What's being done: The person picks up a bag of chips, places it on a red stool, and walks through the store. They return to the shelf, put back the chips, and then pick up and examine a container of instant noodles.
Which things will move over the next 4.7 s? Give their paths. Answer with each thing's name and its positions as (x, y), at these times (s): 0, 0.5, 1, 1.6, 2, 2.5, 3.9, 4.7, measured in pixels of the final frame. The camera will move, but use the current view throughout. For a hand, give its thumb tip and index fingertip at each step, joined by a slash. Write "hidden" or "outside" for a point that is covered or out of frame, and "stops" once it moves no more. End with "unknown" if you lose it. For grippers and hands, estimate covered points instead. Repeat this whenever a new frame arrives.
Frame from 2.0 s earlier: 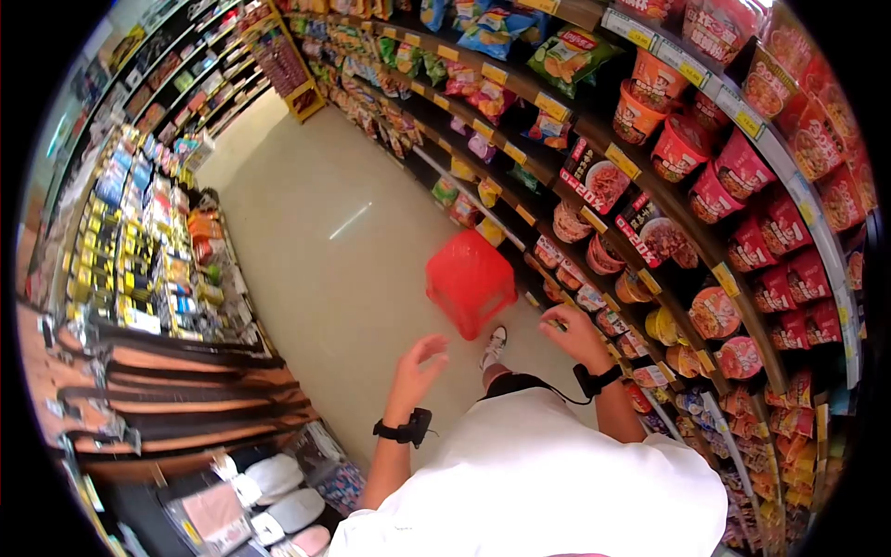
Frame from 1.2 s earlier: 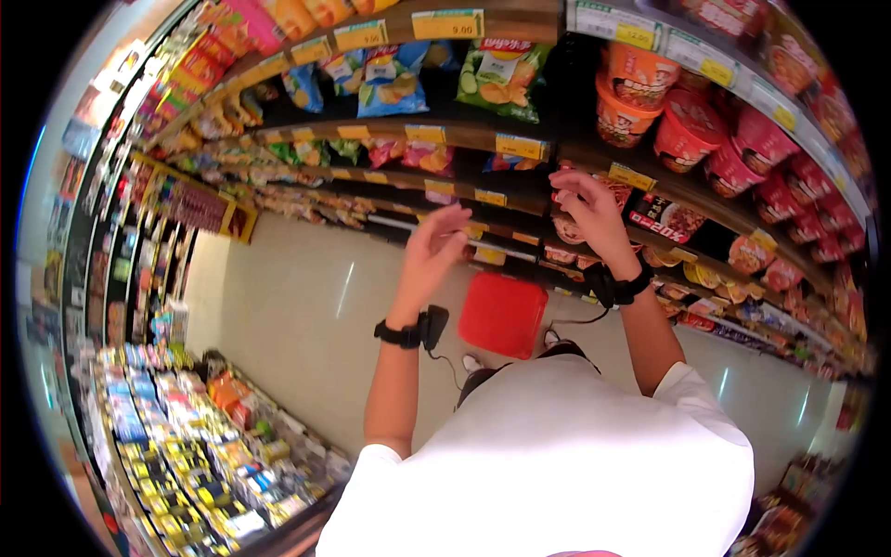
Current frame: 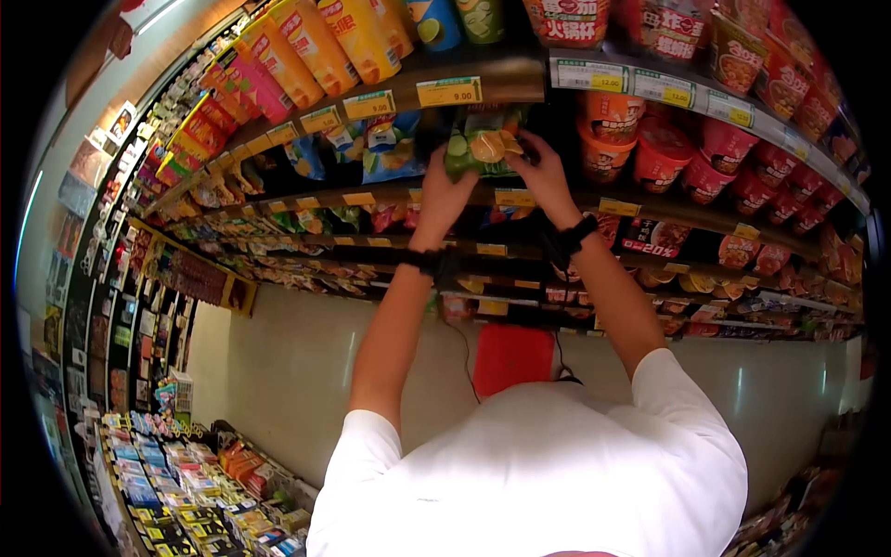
olive-green cucumber Lay's chip bag: (483, 139) (451, 271) (444, 309) (474, 322) (493, 322) (497, 321) (513, 368) (510, 357)
left hand: (477, 170)/(454, 142) (453, 293)/(436, 273) (448, 325)/(437, 313) (474, 342)/(464, 322) (491, 346)/(481, 319) (489, 338)/(482, 322) (509, 374)/(503, 371) (487, 362)/(484, 353)
right hand: (506, 155)/(514, 132) (497, 287)/(491, 262) (499, 312)/(501, 303) (494, 334)/(498, 310) (504, 334)/(503, 305) (510, 341)/(512, 297) (524, 379)/(530, 367) (551, 339)/(555, 330)

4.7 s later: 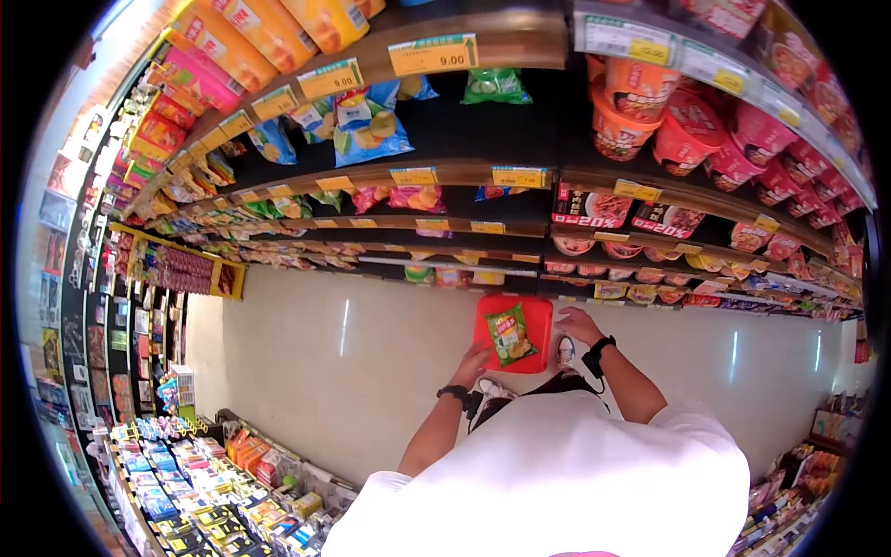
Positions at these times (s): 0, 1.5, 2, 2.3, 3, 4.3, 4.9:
bright green Lay's chip bag: (496, 85) (499, 89) (469, 140) (489, 264) (504, 358) (509, 333) (509, 333)
left hand: (487, 348)/(483, 336) (489, 76)/(462, 60) (470, 143)/(478, 126) (500, 288)/(492, 253) (510, 364)/(509, 356) (489, 362)/(487, 362) (498, 363)/(497, 363)
right hand: (554, 322)/(558, 311) (508, 68)/(511, 52) (508, 171)/(504, 144) (507, 305)/(502, 245) (515, 371)/(512, 345) (538, 340)/(541, 335) (554, 353)/(555, 356)

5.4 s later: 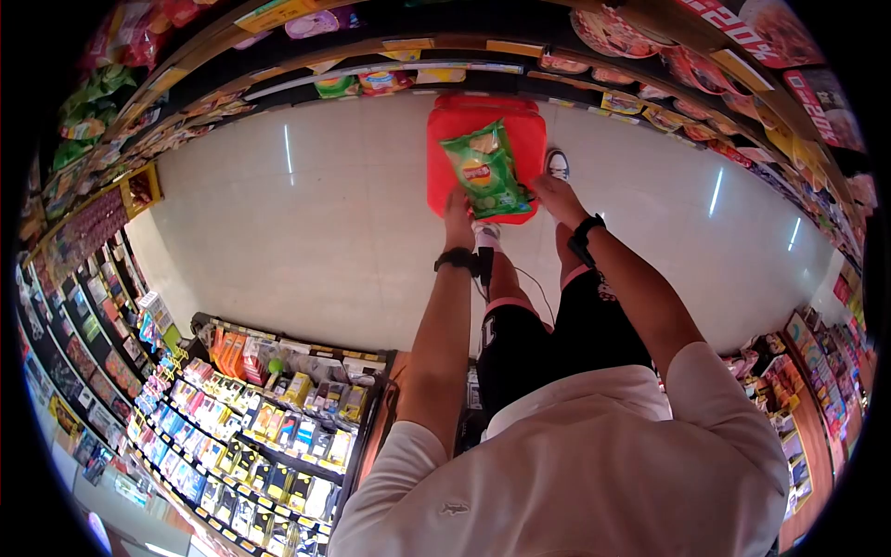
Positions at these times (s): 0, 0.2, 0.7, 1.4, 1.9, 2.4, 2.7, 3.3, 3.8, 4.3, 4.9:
bright green Lay's chip bag: (484, 170) (486, 170) (479, 167) (458, 130) hidden hidden hidden hidden hidden hidden hidden
left hand: (460, 182)/(465, 178) (469, 185)/(471, 178) (471, 193)/(462, 174) (450, 339)/(399, 227) unknown
right hand: (531, 180)/(530, 184) (523, 179)/(520, 177) (523, 190)/(526, 170) (614, 296)/(621, 207) unknown

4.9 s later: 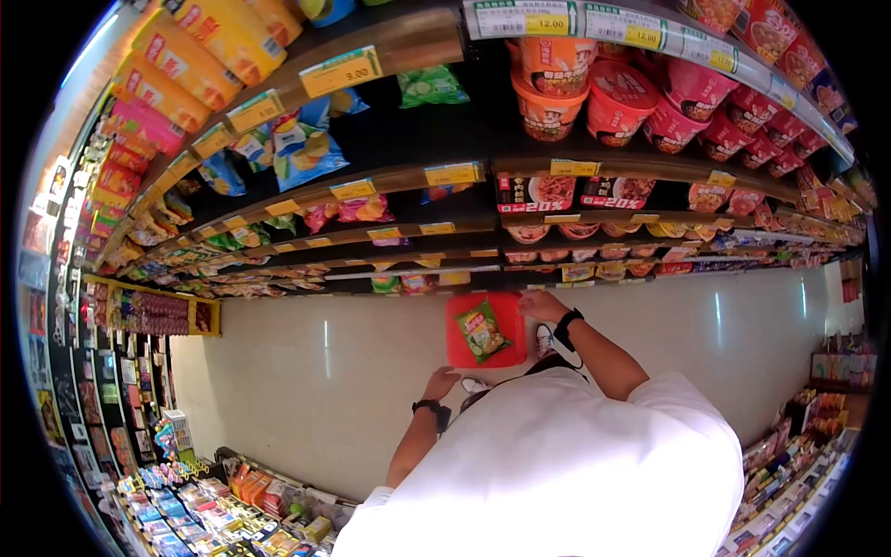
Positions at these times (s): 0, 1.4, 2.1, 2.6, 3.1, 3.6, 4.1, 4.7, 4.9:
left hand: (458, 369)/(452, 360) (476, 356)/(468, 356) (480, 355)/(469, 354) stops
right hand: (517, 309)/(519, 302) (502, 329)/(506, 332) (501, 335)/(508, 337) (498, 334)/(506, 339) (499, 335)/(505, 338) (500, 336)/(508, 338) (494, 335)/(506, 319) (489, 345)/(503, 323) (493, 345)/(501, 329)

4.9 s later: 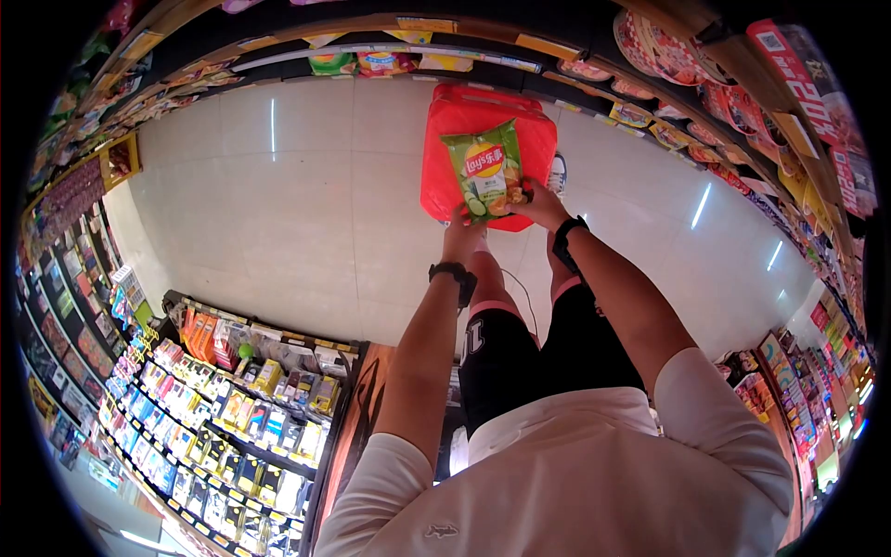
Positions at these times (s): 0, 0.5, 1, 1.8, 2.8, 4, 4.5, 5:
olive-green cucumber Lay's chip bag: (486, 171) (489, 178) (471, 212) hidden hidden hidden hidden hidden
left hand: (489, 214)/(463, 199) (497, 225)/(483, 213) (485, 264)/(469, 223) unknown
right hand: (505, 205)/(521, 175) (516, 210)/(516, 187) (541, 285)/(549, 222) unknown

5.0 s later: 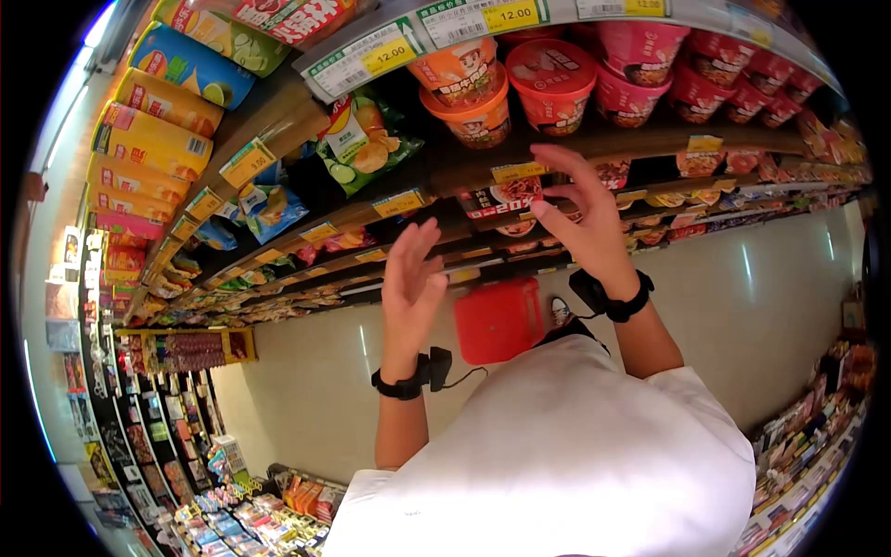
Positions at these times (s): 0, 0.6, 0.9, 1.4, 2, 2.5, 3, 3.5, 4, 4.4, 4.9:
orange instant noodle cup: (457, 74) (457, 74) (461, 78) (461, 81) (435, 101) (401, 178) (392, 319) (452, 363) (463, 368) (487, 353) (512, 345)
left hand: (444, 268)/(416, 219) (448, 141)/(395, 101) (461, 114)/(399, 78) (465, 106)/(396, 68) (460, 128)/(380, 92) (434, 229)/(340, 193) (406, 357)/(362, 329) (444, 368)/(438, 366) (456, 367)/(448, 368) (482, 356)/(472, 354) (500, 348)/(503, 345)
right hand: (537, 202)/(537, 151) (501, 107)/(511, 41) (494, 90)/(501, 34) (495, 93)/(495, 34) (478, 128)/(485, 88) (445, 217)/(469, 180) (428, 327)/(391, 276) (454, 370)/(450, 339) (461, 370)/(464, 342) (488, 351)/(486, 328) (519, 345)/(518, 322)

